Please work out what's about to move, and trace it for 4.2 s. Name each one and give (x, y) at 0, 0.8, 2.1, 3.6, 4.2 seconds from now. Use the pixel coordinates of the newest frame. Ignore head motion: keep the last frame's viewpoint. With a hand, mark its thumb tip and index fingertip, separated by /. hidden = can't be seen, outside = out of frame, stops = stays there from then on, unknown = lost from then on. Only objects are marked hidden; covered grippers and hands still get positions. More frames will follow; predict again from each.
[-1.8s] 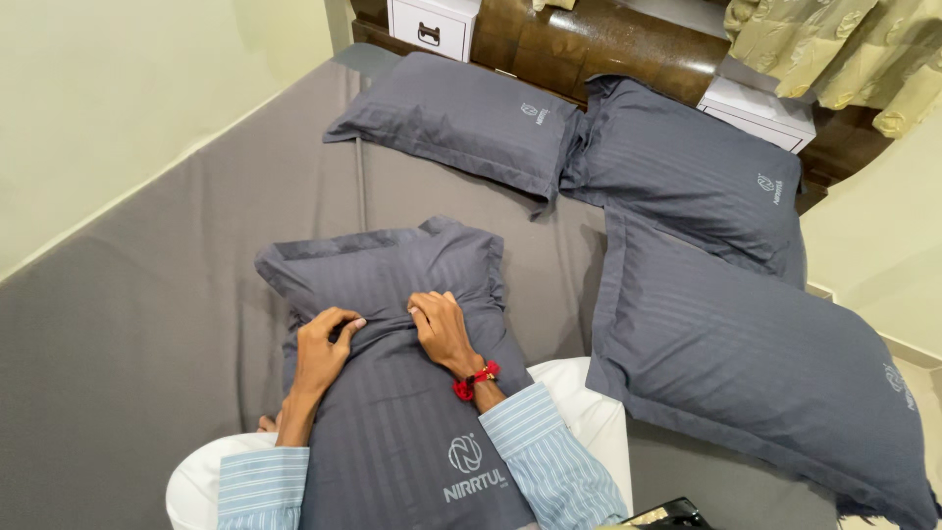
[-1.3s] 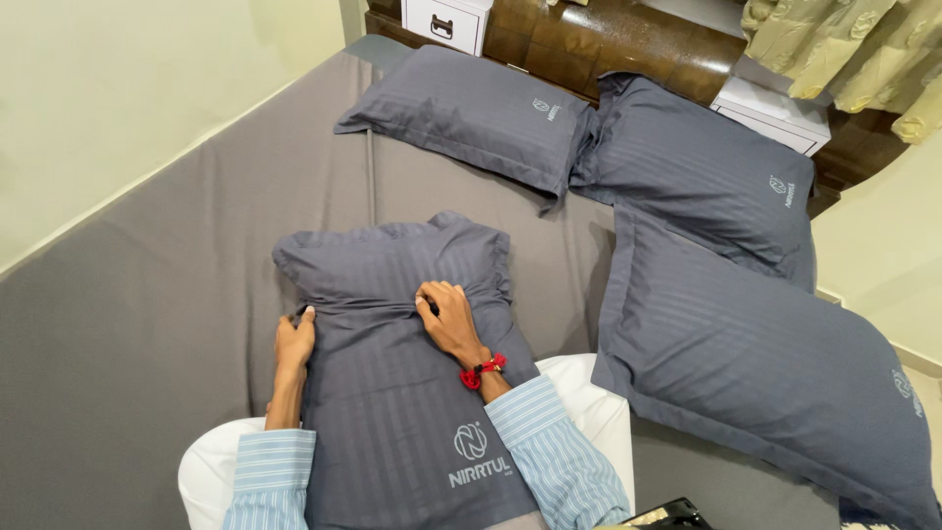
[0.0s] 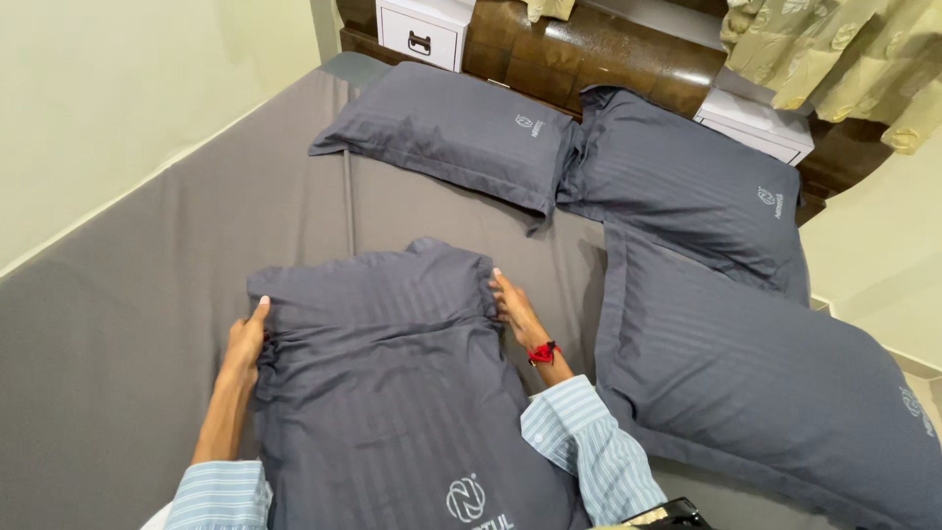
left hand: (267, 302)/(261, 322) (271, 296)/(224, 297) (358, 307)/(351, 310) (358, 359)/(324, 333) (334, 389)/(290, 378)
right hand: (497, 274)/(487, 285) (491, 299)/(497, 292) (462, 317)/(449, 298) (437, 354)/(426, 323) (459, 377)/(466, 336)

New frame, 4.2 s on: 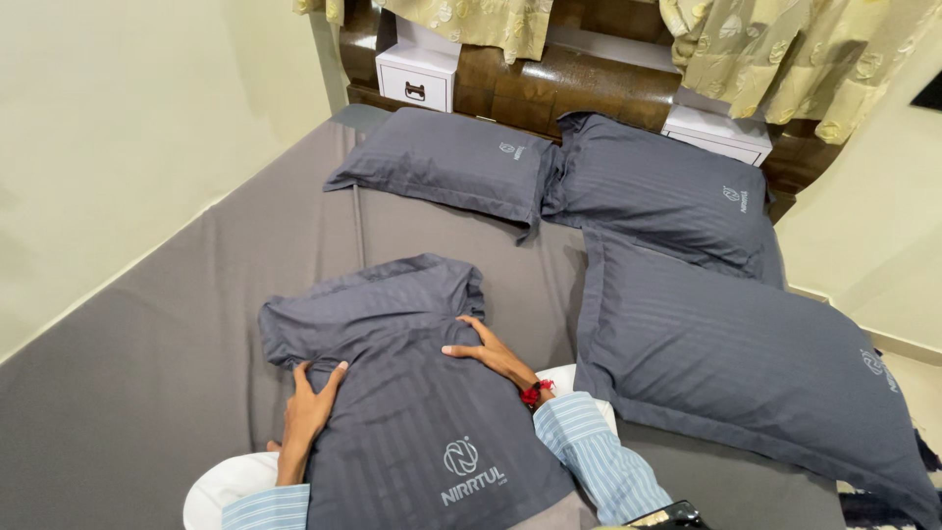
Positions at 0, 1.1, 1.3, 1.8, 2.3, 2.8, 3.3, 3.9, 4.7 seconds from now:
pillow in a dark grey striped pillowcase: (405, 395) (400, 325) (399, 329) (398, 325) (405, 322) (410, 309) (391, 316) (397, 318) (408, 314)
left hand: (343, 368)/(306, 364) (427, 419)/(406, 350) (418, 423)/(415, 368) (377, 414)/(388, 391) (486, 390)/(496, 329) (471, 349)/(494, 310) (457, 362)/(465, 319) (491, 359)/(502, 339) (433, 384)/(428, 372)
right hand: (449, 351)/(457, 320) (408, 373)/(412, 320) (413, 432)/(411, 358) (512, 355)/(500, 331) (508, 345)/(503, 324) (526, 350)/(515, 325) (510, 367)/(505, 339) (520, 380)/(521, 355) (482, 378)/(475, 350)

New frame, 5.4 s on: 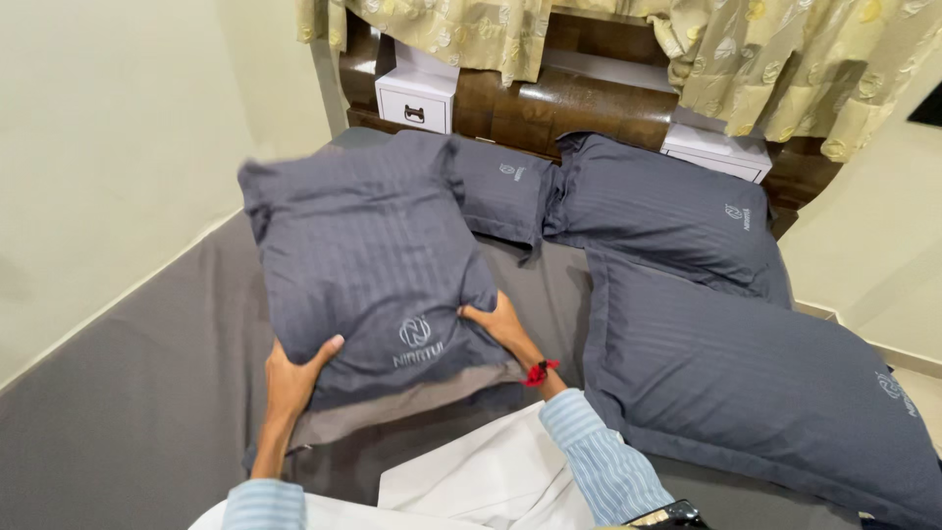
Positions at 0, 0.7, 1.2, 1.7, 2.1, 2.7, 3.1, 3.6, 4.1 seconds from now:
pillow in a dark grey striped pillowcase: (375, 280) (369, 284) (367, 287) (358, 283) (359, 293) (366, 291) (363, 286) (365, 294) (363, 294)
left hand: (338, 340)/(301, 319) (302, 402)/(264, 383) (290, 383)/(295, 374) (284, 385)/(268, 384) (328, 383)/(323, 363) (320, 395)/(320, 387) (302, 395)/(289, 370) (293, 397)/(293, 380) (289, 409)/(289, 395)
right hand: (465, 311)/(475, 291) (463, 365)/(465, 320) (345, 390)/(326, 376) (347, 381)/(336, 372) (384, 356)/(368, 338) (483, 351)/(468, 330) (491, 346)/(487, 330) (491, 335)/(492, 327) (499, 349)/(499, 343)

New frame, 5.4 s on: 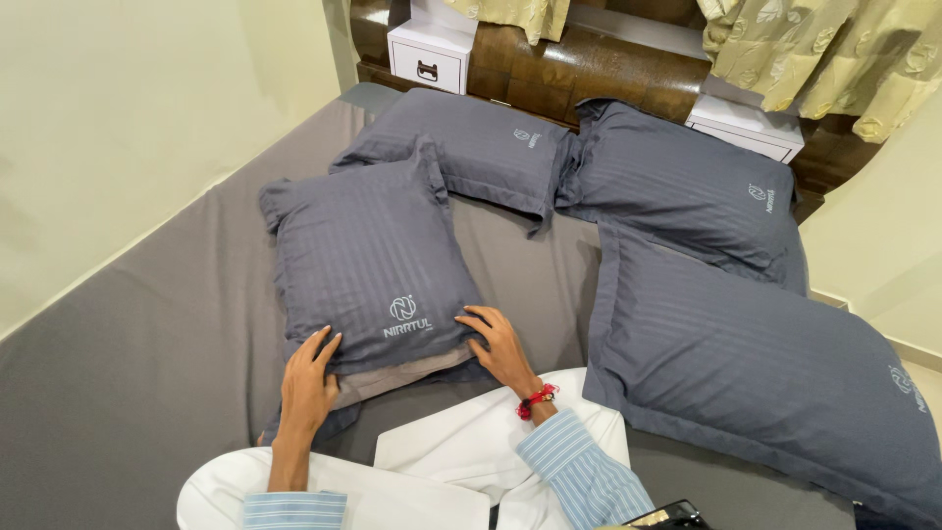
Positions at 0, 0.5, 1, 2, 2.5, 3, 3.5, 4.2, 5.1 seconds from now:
pillow in a dark grey striped pillowcase: (371, 272) (375, 285) (392, 352) (390, 351) (399, 351) (395, 350) (398, 350) (398, 356) (378, 256)
left hand: (325, 371)/(334, 335) (327, 380)/(332, 358) (367, 430)/(350, 440) (365, 316)/(361, 323) (310, 332)/(314, 329) (340, 326)/(324, 338) (342, 322)/(336, 322) (319, 342)/(296, 363) (291, 322)/(259, 315)
right hand: (473, 339)/(463, 316) (485, 341)/(482, 343) (512, 416)/(508, 425) (423, 310)/(424, 302) (449, 307)/(452, 306) (466, 298)/(467, 299) (476, 306)/(474, 308) (461, 313)/(472, 301) (462, 297)/(470, 262)

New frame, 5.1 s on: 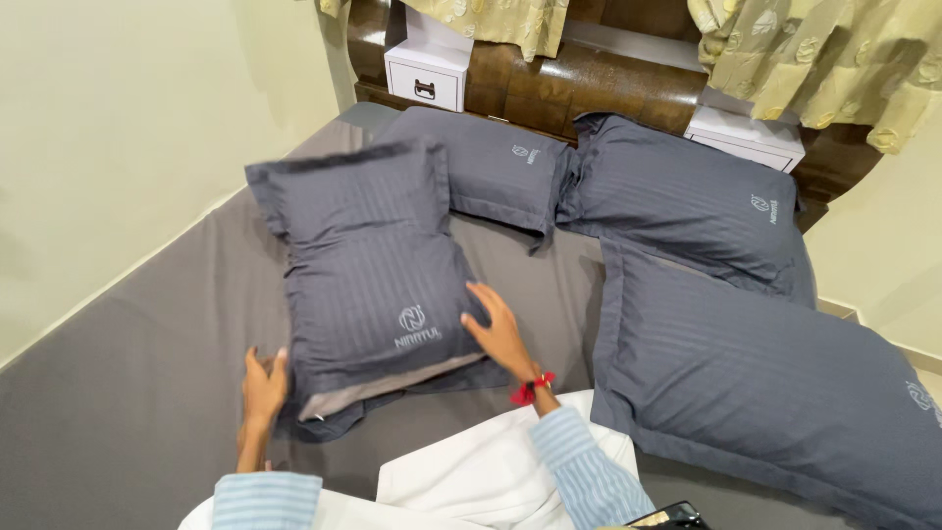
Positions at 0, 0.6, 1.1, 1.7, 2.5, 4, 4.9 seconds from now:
pillow in a dark grey striped pillowcase: (374, 277) (369, 271) (365, 266) (340, 276) (354, 285) (374, 288) (374, 284)
left hand: (285, 347)/(252, 340) (299, 386)/(285, 370) (295, 388)/(289, 374) (242, 394)/(226, 396) (361, 419)/(362, 394) (462, 390)/(467, 364) (453, 361)/(451, 355)
right hand: (462, 318)/(470, 282) (456, 352)/(456, 318) (345, 435)/(307, 382) (348, 428)/(316, 372) (452, 374)/(437, 349) (506, 344)/(512, 322) (485, 325)/(485, 312)

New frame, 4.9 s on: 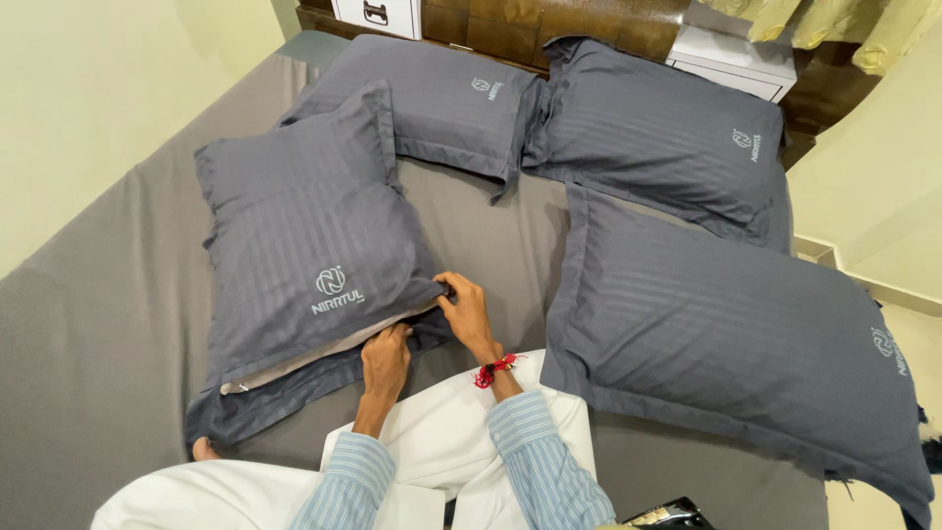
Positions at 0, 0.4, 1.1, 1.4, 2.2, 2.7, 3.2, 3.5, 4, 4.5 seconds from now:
left hand: (407, 333)/(406, 327) (419, 324)/(410, 309) (445, 354)/(418, 318) (457, 352)/(420, 316) (428, 359)/(421, 329) (406, 351)/(416, 323) (404, 366)/(410, 332) (402, 367)/(410, 333) (420, 367)/(413, 335) (416, 357)/(416, 321)
right hand: (438, 295)/(437, 280) (435, 295)/(435, 280) (429, 311)/(426, 293) (423, 310)/(420, 297) (425, 321)/(429, 304) (424, 328)/(434, 298) (419, 317)/(427, 289) (421, 317)/(413, 297) (440, 293)/(439, 284) (428, 317)/(438, 300)

